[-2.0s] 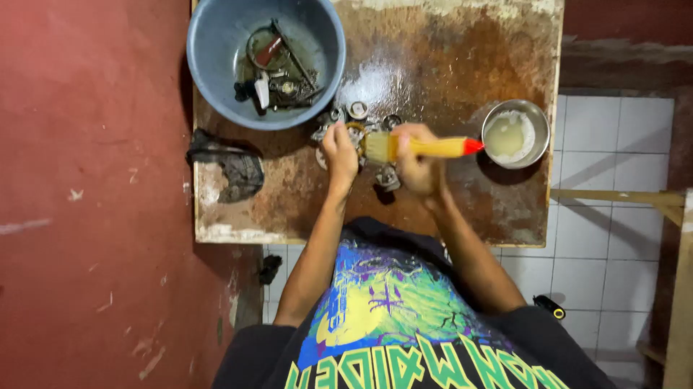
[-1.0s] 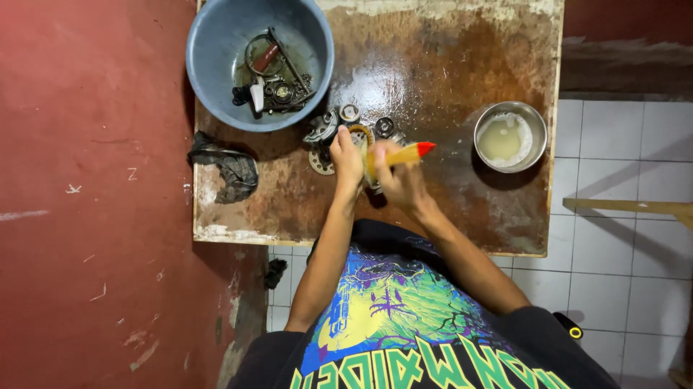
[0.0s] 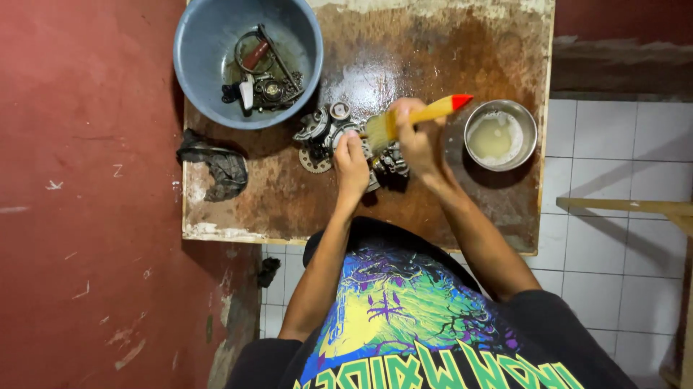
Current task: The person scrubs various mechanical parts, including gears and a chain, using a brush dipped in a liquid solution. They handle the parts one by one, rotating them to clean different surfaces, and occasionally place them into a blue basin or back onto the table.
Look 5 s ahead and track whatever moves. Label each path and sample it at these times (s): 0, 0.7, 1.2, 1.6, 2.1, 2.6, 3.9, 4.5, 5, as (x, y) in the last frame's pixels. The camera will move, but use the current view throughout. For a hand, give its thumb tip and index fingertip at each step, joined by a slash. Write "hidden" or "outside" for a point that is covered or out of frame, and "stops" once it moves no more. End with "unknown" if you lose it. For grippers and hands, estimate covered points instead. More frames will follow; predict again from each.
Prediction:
yellow paintbrush with red tip: (416, 117) (415, 116) (430, 139) (423, 142) (447, 139) (511, 145) (560, 158) (553, 155) (433, 154)
yellow gear with metal hub: (369, 148) (371, 147) (347, 153) (345, 159) (343, 160) (340, 147) (345, 148) (349, 147) (366, 150)
left hand: (353, 134)/(360, 142) (355, 134)/(365, 144) (338, 136)/(352, 140) (329, 142)/(359, 123) (332, 143)/(347, 134) (342, 147)/(342, 135) (345, 142)/(343, 133) (357, 142)/(353, 134) (365, 134)/(368, 142)
right hand: (397, 109)/(388, 115) (399, 110)/(391, 115) (416, 129)/(408, 124) (400, 132)/(396, 127) (426, 126)/(422, 118) (495, 146)/(499, 144) (550, 146)/(548, 149) (541, 142)/(538, 142) (400, 148)/(404, 136)

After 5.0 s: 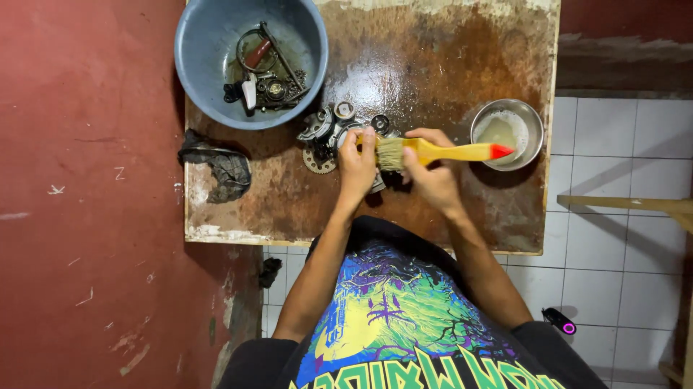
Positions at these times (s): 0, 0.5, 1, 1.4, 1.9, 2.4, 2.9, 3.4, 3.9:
yellow paintbrush with red tip: (442, 152) (430, 142) (434, 123) (434, 120) (467, 142) (480, 147) (479, 129) (429, 165) (428, 160)
left hand: (370, 131)/(373, 139) (367, 132)/(372, 144) (369, 134)/(373, 144) (371, 134)/(368, 142) (364, 133)/(365, 128) (382, 140)/(374, 139) (375, 141)/(377, 143) (359, 137)/(373, 145) (372, 136)/(372, 150)
right hand: (407, 147)/(412, 134) (402, 137)/(408, 124) (405, 124)/(411, 111) (404, 118)/(410, 108) (435, 129)/(440, 123) (437, 135)/(440, 132) (436, 120)/(444, 116) (401, 153)/(406, 145) (401, 146)/(405, 142)

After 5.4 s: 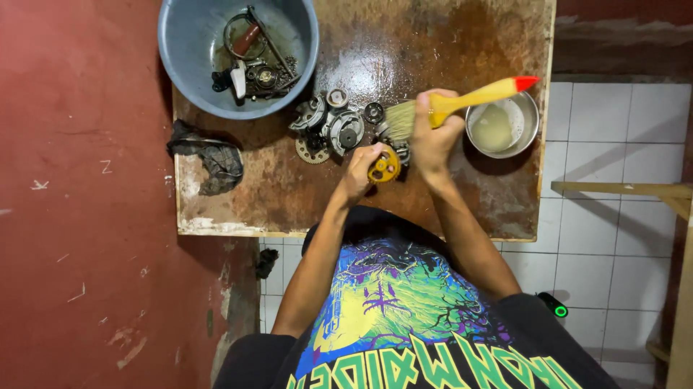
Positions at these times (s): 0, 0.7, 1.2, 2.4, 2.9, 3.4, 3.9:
yellow paintbrush with red tip: (457, 104) (455, 142) (459, 141) (443, 143) (442, 143) (432, 149) (427, 127)
yellow gear with metal hub: (383, 165) (362, 142) (362, 137) (374, 142) (375, 150) hidden hidden
left hand: (378, 150)/(395, 162) (376, 137)/(371, 133) (369, 132)/(362, 125) (360, 124)/(369, 135) (363, 125)/(368, 142) (369, 125)/(378, 143) (363, 124)/(370, 142)
right hand: (421, 96)/(422, 97) (424, 126)/(428, 122) (428, 133)/(436, 124) (410, 134)/(414, 133) (410, 134)/(414, 133) (402, 133)/(406, 130) (395, 125)/(400, 121)

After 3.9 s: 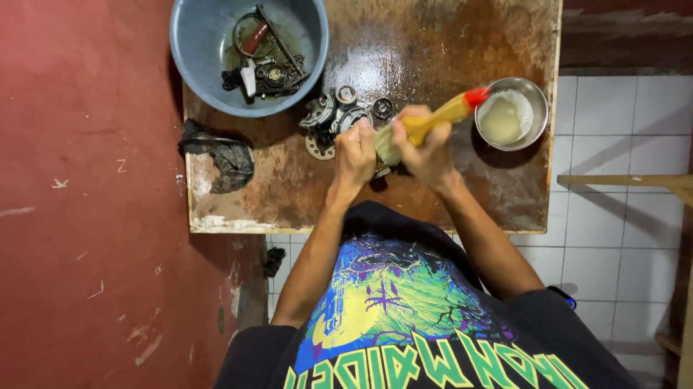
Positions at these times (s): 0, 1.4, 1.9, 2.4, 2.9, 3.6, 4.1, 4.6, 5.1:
yellow paintbrush with red tip: (429, 123) (455, 102) (443, 107) (406, 110) (403, 110) (443, 105) (440, 113) (453, 117) (534, 134)
yellow gear with metal hub: hidden (368, 149) (359, 147) (361, 161) (358, 150) (355, 134) (358, 133) (321, 141) (333, 145)
left hand: (365, 121)/(372, 139) (344, 125)/(372, 150) (338, 128)/(363, 155) (353, 146)/(352, 158) (340, 134)/(361, 140) (353, 139)/(346, 135) (357, 138)/(351, 133) (298, 123)/(325, 121) (312, 120)/(342, 124)
right hand: (397, 122)/(402, 117) (415, 103)/(417, 106) (404, 106)/(405, 111) (372, 116)/(377, 116) (372, 113)/(375, 117) (409, 94)/(409, 98) (403, 104)/(402, 106) (425, 109)/(424, 110) (522, 131)/(528, 127)

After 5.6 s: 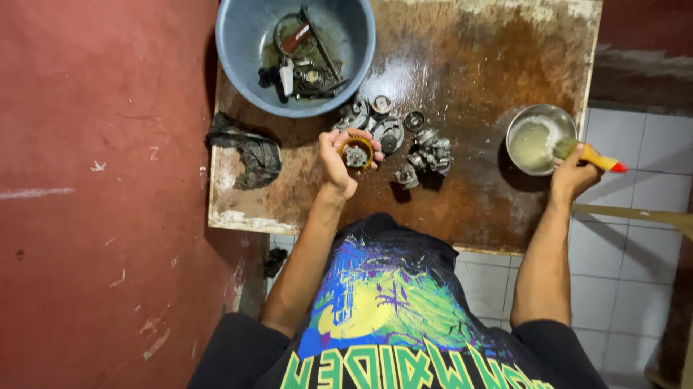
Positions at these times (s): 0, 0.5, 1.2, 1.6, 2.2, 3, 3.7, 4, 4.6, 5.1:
yellow paintbrush with red tip: (588, 156) (580, 163) (585, 165) (573, 157) (420, 157) (429, 156) (435, 135) (441, 136) (443, 141) (424, 151)
yellow gear with metal hub: (356, 156) (358, 154) (371, 149) (381, 145) (379, 128) (375, 132) (383, 140) (378, 137) (380, 131) (380, 130)
left hand: (333, 129)/(367, 136) (336, 131)/(359, 135) (353, 135)/(378, 127) (363, 131)/(383, 122) (363, 118)/(387, 99) (358, 120)/(384, 101) (365, 119)/(394, 115) (359, 114)/(390, 114) (357, 116)/(387, 106) (353, 119)/(380, 103)
right hand: (582, 144)/(584, 145) (575, 149)/(573, 151) (580, 151)/(583, 144) (564, 143)/(561, 137) (395, 153)/(394, 141) (410, 153)/(403, 135) (409, 129)/(410, 114) (419, 128)/(420, 116) (425, 125)/(428, 115) (404, 137)/(405, 130)

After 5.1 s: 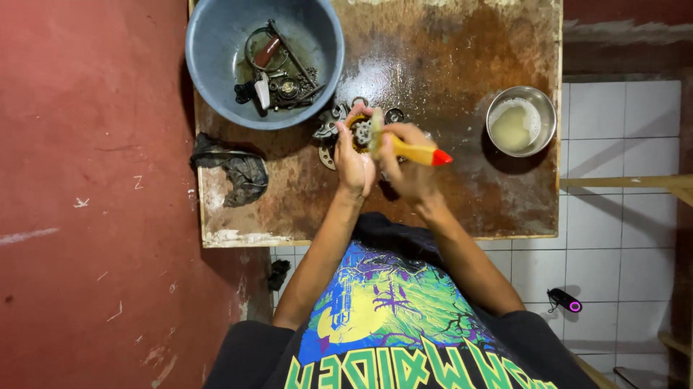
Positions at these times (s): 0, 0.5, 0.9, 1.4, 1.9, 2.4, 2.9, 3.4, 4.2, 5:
yellow paintbrush with red tip: (407, 149) (413, 144) (425, 142) (454, 130) (444, 144) (426, 154) (415, 150) (440, 138) (466, 148) (415, 160)
yellow gear with metal hub: (363, 132) (359, 130) (370, 140) (364, 143) (367, 143) (372, 148) (375, 149) (367, 132) stops
left hand: (335, 124)/(360, 105) (330, 123)/(358, 103) (344, 126)/(372, 112) (369, 141)/(374, 124) (375, 140)/(377, 126) (379, 143)/(375, 131) (361, 134)/(376, 123) (349, 126)/(365, 110) stops
right hand: (385, 138)/(386, 131) (387, 141)/(386, 139) (397, 131)/(399, 116) (421, 129)/(426, 100) (412, 136)/(418, 113) (399, 148)/(401, 131) (392, 144)/(392, 127) (419, 125)/(421, 114) (445, 134)/(437, 132) (394, 155)/(391, 151)

